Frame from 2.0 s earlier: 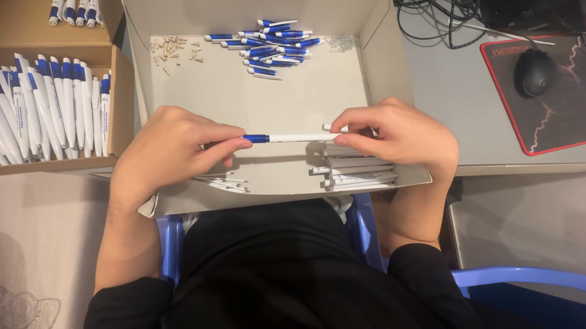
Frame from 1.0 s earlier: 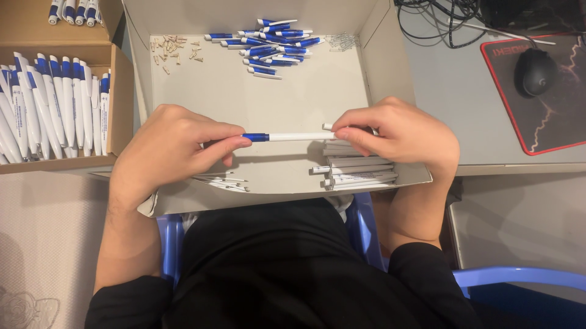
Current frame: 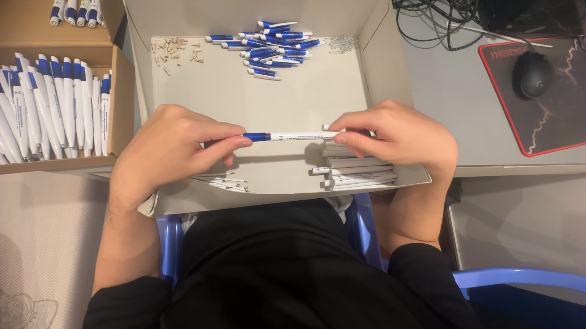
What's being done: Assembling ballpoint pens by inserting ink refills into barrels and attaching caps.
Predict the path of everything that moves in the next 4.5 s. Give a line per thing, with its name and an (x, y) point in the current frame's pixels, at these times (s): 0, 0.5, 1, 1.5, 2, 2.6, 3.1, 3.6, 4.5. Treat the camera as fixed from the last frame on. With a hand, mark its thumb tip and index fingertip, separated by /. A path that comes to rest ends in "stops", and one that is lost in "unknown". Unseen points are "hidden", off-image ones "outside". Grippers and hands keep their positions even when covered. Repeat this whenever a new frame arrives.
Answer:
blue pen cap with white clip: (252, 137) (252, 138) (254, 141) (254, 129) (247, 118) (229, 93) (208, 57) (263, 28) hidden
white pen barrel: (309, 135) (309, 136) (311, 136) (315, 128) (317, 124) (317, 124) (315, 132) (318, 141) (316, 142)
small beige pen click piece: hidden hidden hidden (274, 127) (272, 119) (262, 166) stops
left hand: (242, 142)/(254, 143) (241, 140)/(253, 145) (242, 141)/(246, 155) (233, 126)/(231, 153) (225, 117)/(243, 124) (216, 98)/(222, 87) (193, 63)/(197, 52) (242, 25)/(245, 20) (248, 43)/(246, 45)
right hand: (341, 134)/(335, 145) (341, 135)/(334, 143) (340, 137)/(334, 134) (344, 132)/(335, 129) (347, 129)/(335, 128) (343, 130)/(340, 130) (341, 136)/(341, 135) stops

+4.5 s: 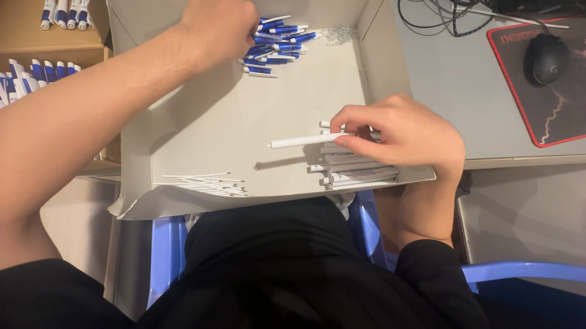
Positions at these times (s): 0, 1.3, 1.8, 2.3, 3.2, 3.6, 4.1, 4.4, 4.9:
white pen barrel: (311, 140) (314, 150) (313, 149) (315, 143) (300, 120) (303, 122) (319, 118) (328, 116) (342, 113)
thin white ink refill: hidden hidden hidden hidden hidden (278, 128) (276, 133) (278, 134) (229, 151)
left hand: (241, 37)/(240, 40) (245, 129)/(243, 142) unknown
right hand: (341, 139)/(338, 136) (340, 144)/(339, 143) (340, 143)/(337, 142) (341, 140)/(340, 138) (300, 124)/(300, 117) (297, 125)/(300, 116) (310, 124)/(294, 118) (318, 122)/(312, 118) (336, 108)/(336, 113)

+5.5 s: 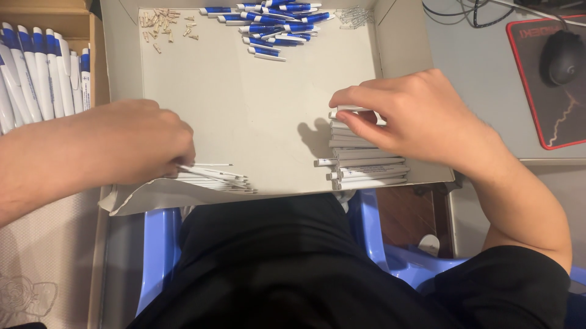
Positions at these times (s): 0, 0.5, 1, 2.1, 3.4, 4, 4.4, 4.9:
white pen barrel: (357, 109) (358, 119) (341, 113) hidden (309, 84) (337, 91) hidden hidden
left hand: (165, 165)/(143, 168) (260, 141)/(278, 110) (306, 138)/(303, 150) (239, 113)/(230, 123) (190, 129)/(190, 146) (153, 128)/(149, 152) (263, 98)/(236, 110) (272, 87)/(266, 115)
right hand: (345, 111)/(341, 108) (335, 110)/(314, 105) (324, 90)/(322, 106) (321, 68)/(335, 92) (319, 73)/(351, 82) (351, 84)/(341, 83) (305, 103)/(289, 82) (295, 112)/(287, 108)

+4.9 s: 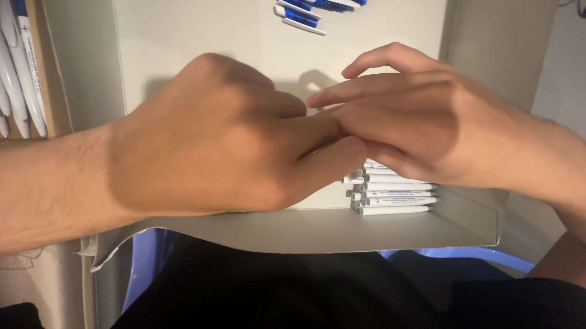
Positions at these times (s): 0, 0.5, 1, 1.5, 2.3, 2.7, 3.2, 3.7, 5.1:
white pen barrel: hidden hidden (327, 191) (366, 185) (360, 108) (417, 69) (421, 78) (425, 92) (391, 123)
thin white ink refill: hidden hidden hidden hidden hidden (276, 86) (277, 77) (292, 81) (311, 123)
left hand: (330, 106)/(313, 147) (330, 119)/(301, 153) (289, 141)/(286, 138) (269, 147)/(250, 134) (188, 145)/(174, 161) (253, 92)/(262, 84) (287, 89)/(278, 82) (304, 94)/(285, 99) (283, 129)/(304, 126)
right hand: (347, 133)/(339, 127) (346, 146)/(355, 136) (335, 199)/(320, 195) (346, 196)/(350, 184) (350, 119)/(353, 116) (435, 72)/(430, 49) (433, 84)/(433, 57) (443, 101)/(439, 86) (415, 133)/(398, 115)

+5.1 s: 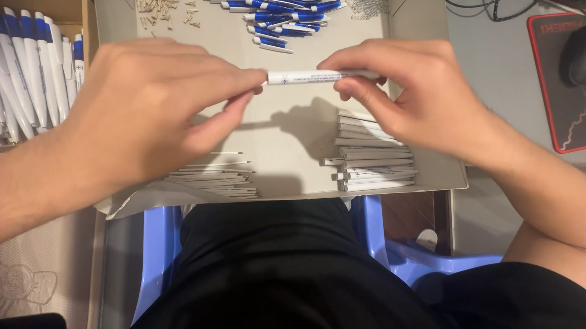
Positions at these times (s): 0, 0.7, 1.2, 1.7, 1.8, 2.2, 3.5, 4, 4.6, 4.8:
white pen barrel: (320, 77) (318, 83) (315, 96) (338, 75) (351, 59) (311, 68) (350, 52) (365, 61) (370, 105) (375, 133)
thin white ink refill: (265, 83) (260, 95) (254, 84) (257, 80) (242, 73) (222, 100) (186, 143) (184, 135) (210, 114) (193, 121)
left hand: (245, 89)/(260, 87) (220, 74)/(234, 96) (248, 85)/(252, 98) (204, 85)/(210, 101) (177, 64)/(177, 81) (184, 85)/(184, 89) (172, 138)/(169, 150) (154, 111)/(157, 124) (212, 113)/(197, 112) (213, 113)/(215, 102)
right hand: (337, 79)/(326, 71) (338, 80)/(324, 79) (333, 114)/(318, 87) (345, 81)/(360, 74) (349, 62)/(360, 58) (316, 60)/(320, 71) (346, 63)/(338, 59) (375, 70)/(351, 77) (370, 113)/(372, 88) (378, 143)/(396, 129)

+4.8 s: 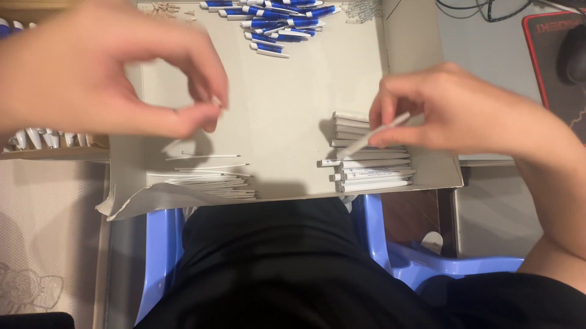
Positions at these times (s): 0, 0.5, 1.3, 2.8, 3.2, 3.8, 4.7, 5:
white pen barrel: (374, 136) (377, 168) (374, 176) (379, 180) stops
thin white ink refill: (194, 128) (198, 146) (201, 158) (206, 164) stops
left hand: (211, 120)/(213, 110) (216, 155)/(211, 166) (182, 148)/(175, 153) (86, 48)/(79, 48) (85, 46)/(83, 47) unknown
right hand: (374, 146)/(391, 131) (389, 170)/(381, 164) (373, 167)/(393, 160) unknown

